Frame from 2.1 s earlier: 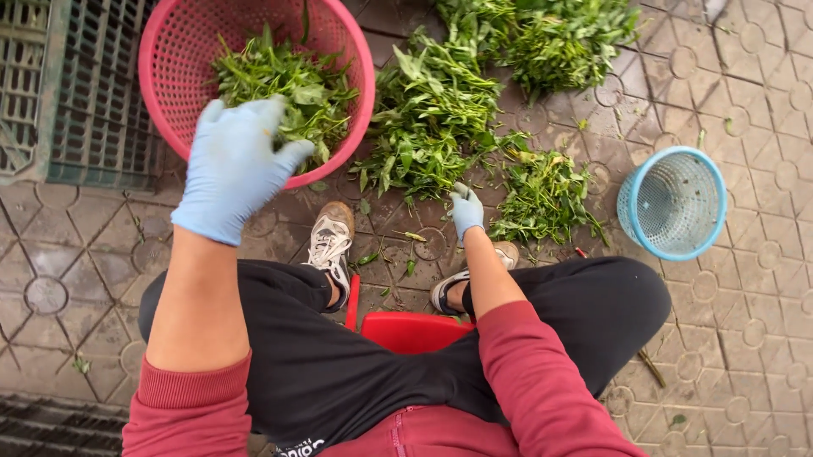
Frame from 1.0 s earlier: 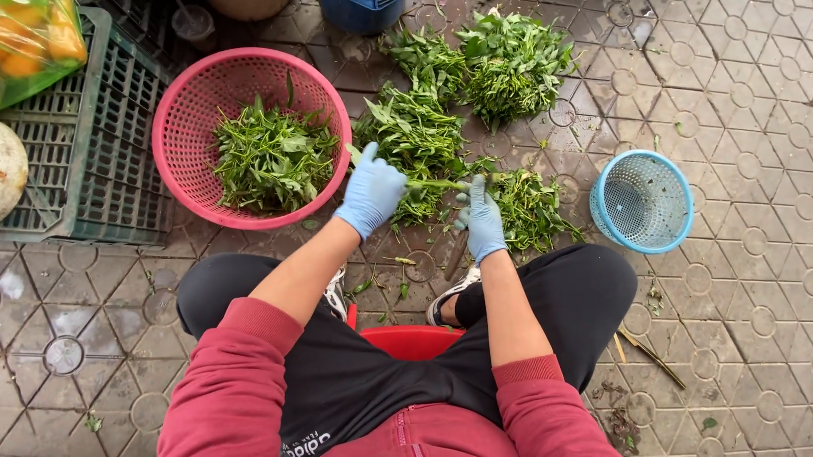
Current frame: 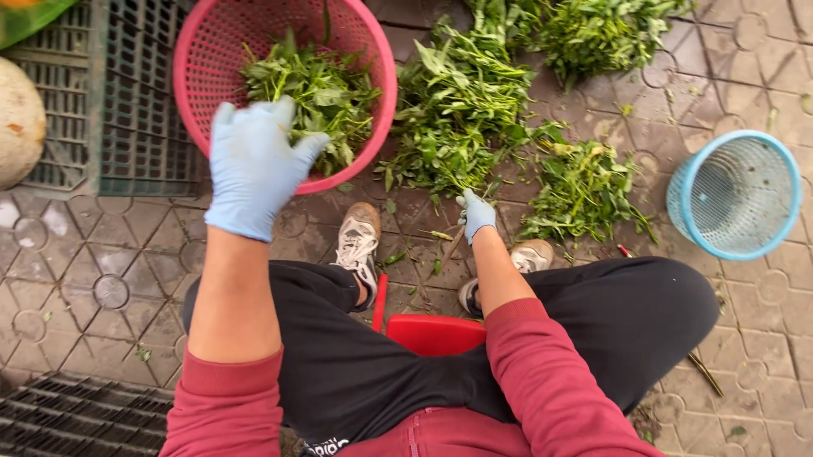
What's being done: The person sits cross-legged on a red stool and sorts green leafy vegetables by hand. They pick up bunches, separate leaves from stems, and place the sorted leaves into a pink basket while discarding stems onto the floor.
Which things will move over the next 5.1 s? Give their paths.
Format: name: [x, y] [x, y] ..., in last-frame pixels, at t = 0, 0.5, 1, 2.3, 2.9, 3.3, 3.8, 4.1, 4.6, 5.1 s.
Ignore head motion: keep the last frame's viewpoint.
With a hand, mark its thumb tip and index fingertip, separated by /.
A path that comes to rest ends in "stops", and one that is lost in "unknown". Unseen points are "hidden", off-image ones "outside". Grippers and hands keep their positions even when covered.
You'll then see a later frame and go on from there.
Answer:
knife with dark handle: [460, 231] [506, 208] [496, 215] [508, 234] [509, 227] [491, 228] [538, 222] [515, 216] [481, 207] [486, 209]
leafy green sprig: hidden [470, 171] [470, 155] [484, 180] [481, 190] [473, 178] [398, 125] hidden hidden hidden
leafy green sprig: hidden hidden hidden hidden hidden hidden hidden hidden [439, 224] [467, 177]
left hand: [321, 139]/[290, 102] [441, 156]/[437, 139] [438, 146]/[437, 149] [464, 195]/[462, 174] [474, 186]/[463, 169] [467, 169]/[463, 167] [399, 146]/[399, 143] [428, 245]/[430, 228] [432, 217]/[444, 208] [461, 161]/[465, 154]
right hand: [465, 187]/[468, 195] [491, 167]/[495, 168] [499, 159]/[491, 149] [498, 182]/[502, 181] [500, 181]/[500, 180] [501, 179]/[491, 166] [591, 179]/[592, 175] [484, 206]/[483, 202] [464, 208]/[471, 205] [465, 177]/[477, 160]

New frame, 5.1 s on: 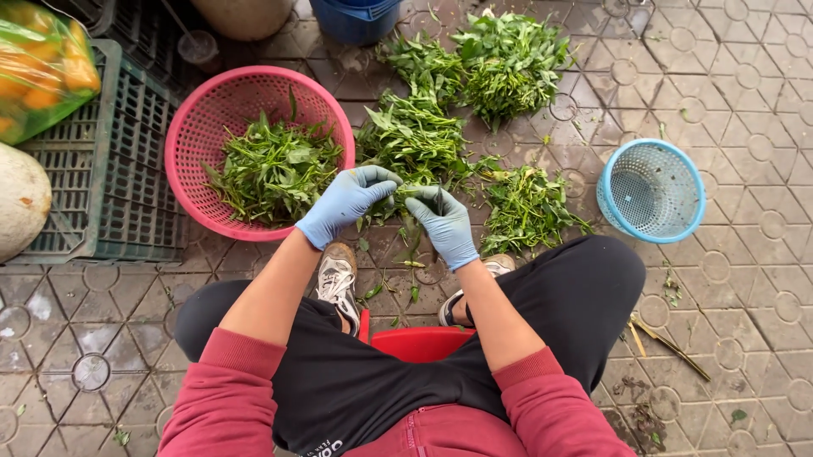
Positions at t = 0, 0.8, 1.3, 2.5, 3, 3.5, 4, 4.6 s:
knife with dark handle: [437, 237] [441, 232] [441, 235] hidden hidden [464, 237] [457, 233] [457, 244]
leafy green sprig: [404, 198] [400, 193] [422, 216] hidden hidden hidden hidden hidden
leafy green sprig: hidden hidden hidden hidden [401, 206] [413, 211] [429, 194] [424, 208]
left hand: [395, 185]/[399, 179] [370, 166]/[373, 160] [436, 222]/[427, 218] [310, 218]/[285, 181] [350, 215]/[338, 181] [400, 204]/[397, 179] [424, 207]/[425, 199] [414, 211]/[408, 210]
right hand: [402, 198]/[410, 183] [420, 194]/[426, 187] [440, 191]/[441, 189] [448, 228]/[448, 226] [429, 216]/[434, 210] [428, 214]/[435, 207] [442, 195]/[442, 191] [484, 181]/[448, 197]

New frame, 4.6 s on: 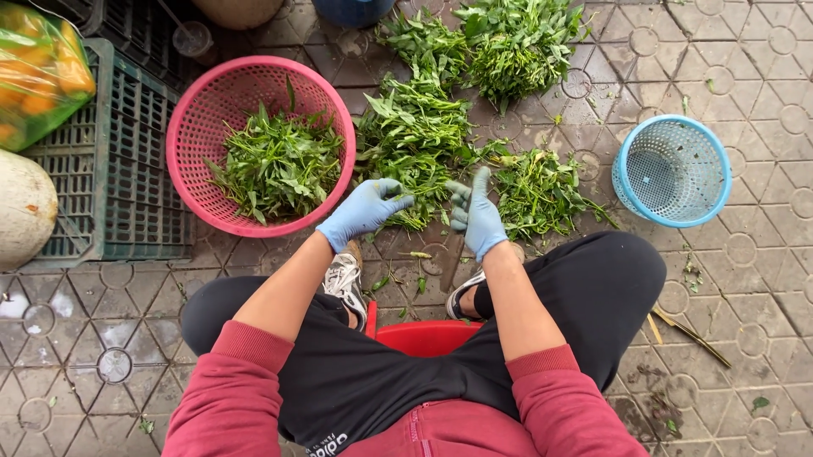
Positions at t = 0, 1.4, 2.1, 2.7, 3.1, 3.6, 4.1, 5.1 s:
knife with dark handle: [460, 235] hidden [455, 235] [470, 222] [444, 226] [441, 239] [452, 233] [470, 221]
leafy green sprig: hidden hidden [403, 216] [438, 182] [422, 175] [413, 194] hidden hidden
left hand: [414, 202]/[408, 201] [237, 174]/[213, 170] [314, 188]/[302, 168] [429, 195]/[430, 188] [420, 185]/[419, 192] [399, 190]/[396, 190] [257, 161]/[208, 132] [401, 197]/[406, 164]
right hand: [486, 168]/[450, 186] [433, 224]/[437, 234] [425, 214]/[431, 216] [457, 171]/[454, 183] [441, 170]/[434, 157] [421, 183]/[422, 172] [445, 217]/[446, 218] [438, 195]/[441, 190]

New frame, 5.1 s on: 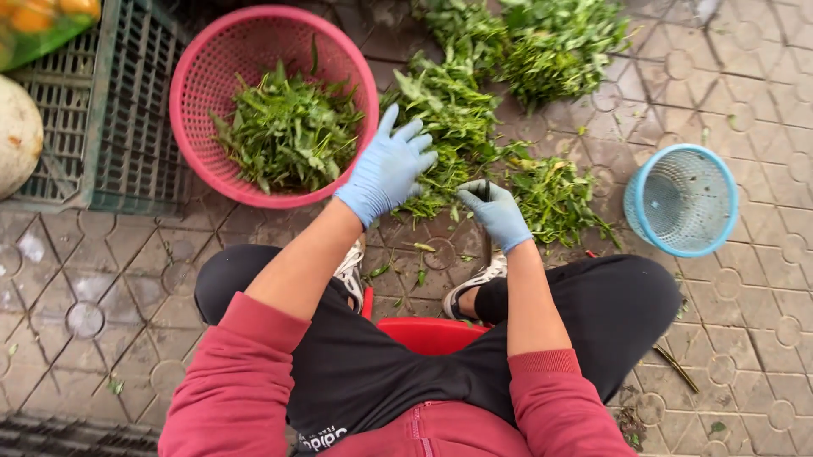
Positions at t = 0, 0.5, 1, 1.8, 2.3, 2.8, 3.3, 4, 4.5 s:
knife with dark handle: [486, 226] [472, 227] [485, 227] [485, 239] [481, 224] [475, 207] [448, 223] [497, 214] hidden
leafy green sprig: [438, 190] [444, 174] [445, 203] hidden hidden hidden hidden hidden hidden
leafy green sprig: hidden hidden hidden hidden [420, 216] [432, 195] [422, 176] hidden hidden
left hand: [422, 191]/[432, 157] [428, 184]/[425, 183] [458, 201]/[456, 211] [311, 120]/[257, 70] [366, 205]/[354, 156] [419, 197]/[417, 175] [413, 169]/[411, 169] [326, 116]/[273, 98] [341, 191]/[328, 148]
right hand: [458, 194]/[461, 188] [471, 171]/[462, 161] [532, 164]/[509, 172] [498, 196]/[493, 196] [428, 231]/[431, 231] [445, 206]/[450, 196] [440, 162]/[440, 159] [538, 153]/[520, 165] [472, 239]/[473, 246]

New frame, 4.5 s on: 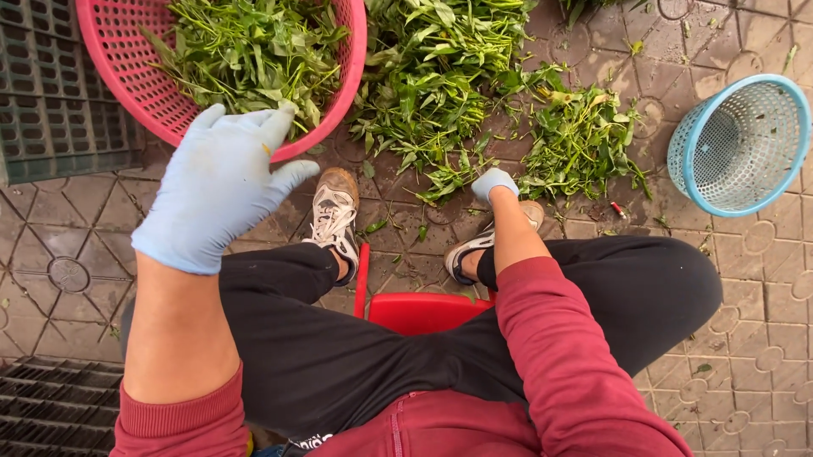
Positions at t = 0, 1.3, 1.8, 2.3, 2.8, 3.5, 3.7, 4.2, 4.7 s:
knife with dark handle: hidden [494, 173] [473, 190] [507, 179] [484, 185] [497, 161] [471, 167] [481, 174] [454, 177]
leafy green sprig: [447, 182] [468, 143] [460, 132] hidden hidden hidden hidden hidden hidden
leafy green sprig: hidden hidden hidden [450, 161] [444, 157] [452, 99] [452, 106] hidden hidden
left hand: [310, 171]/[287, 108] [464, 133]/[460, 121] [452, 120]/[445, 118] [230, 56]/[165, 18] [373, 103]/[353, 60] [422, 88]/[412, 92] [429, 107]/[425, 114] [287, 44]/outside [371, 132]/[361, 97]
right hand: [480, 187]/[482, 194] [480, 113]/[484, 115] [477, 117]/[472, 98] [517, 122]/[516, 118] [468, 147]/[465, 142] [504, 86]/[481, 96] [475, 92]/[471, 85] [489, 118]/[487, 121] [438, 138]/[442, 142]

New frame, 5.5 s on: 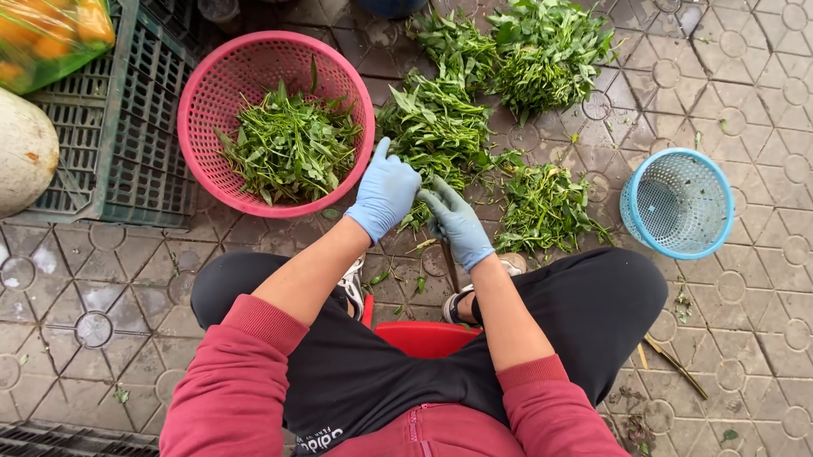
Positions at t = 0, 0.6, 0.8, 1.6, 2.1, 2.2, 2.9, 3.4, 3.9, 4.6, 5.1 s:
knife with dark handle: [446, 245] [448, 228] [451, 225] [467, 233] [474, 237] [456, 232] [463, 250] [481, 247] [440, 259] [497, 218] [442, 247]
leafy green sprig: hidden hidden hidden hidden hidden [417, 225] [438, 202] hidden hidden hidden hidden
leafy green sprig: hidden hidden hidden hidden hidden hidden hidden hidden [424, 222] [443, 194] [433, 197]
left hand: [415, 188]/[409, 185] [425, 175]/[427, 169] [417, 188]/[420, 186] [294, 146]/[256, 134] [332, 202]/[315, 162] [342, 203]/[335, 167] [426, 202]/[420, 198] [352, 181]/[351, 173] [322, 188]/[303, 152] [413, 198]/[409, 191] [424, 207]/[420, 204]
right hand: [423, 193]/[430, 179] [436, 184]/[427, 186] [420, 194]/[427, 191] [484, 210]/[523, 201] [446, 231]/[443, 228] [432, 229]/[438, 228] [465, 196]/[460, 200] [509, 211]/[501, 222] [430, 211]/[430, 214] [481, 189]/[481, 187] [440, 186]/[441, 189]

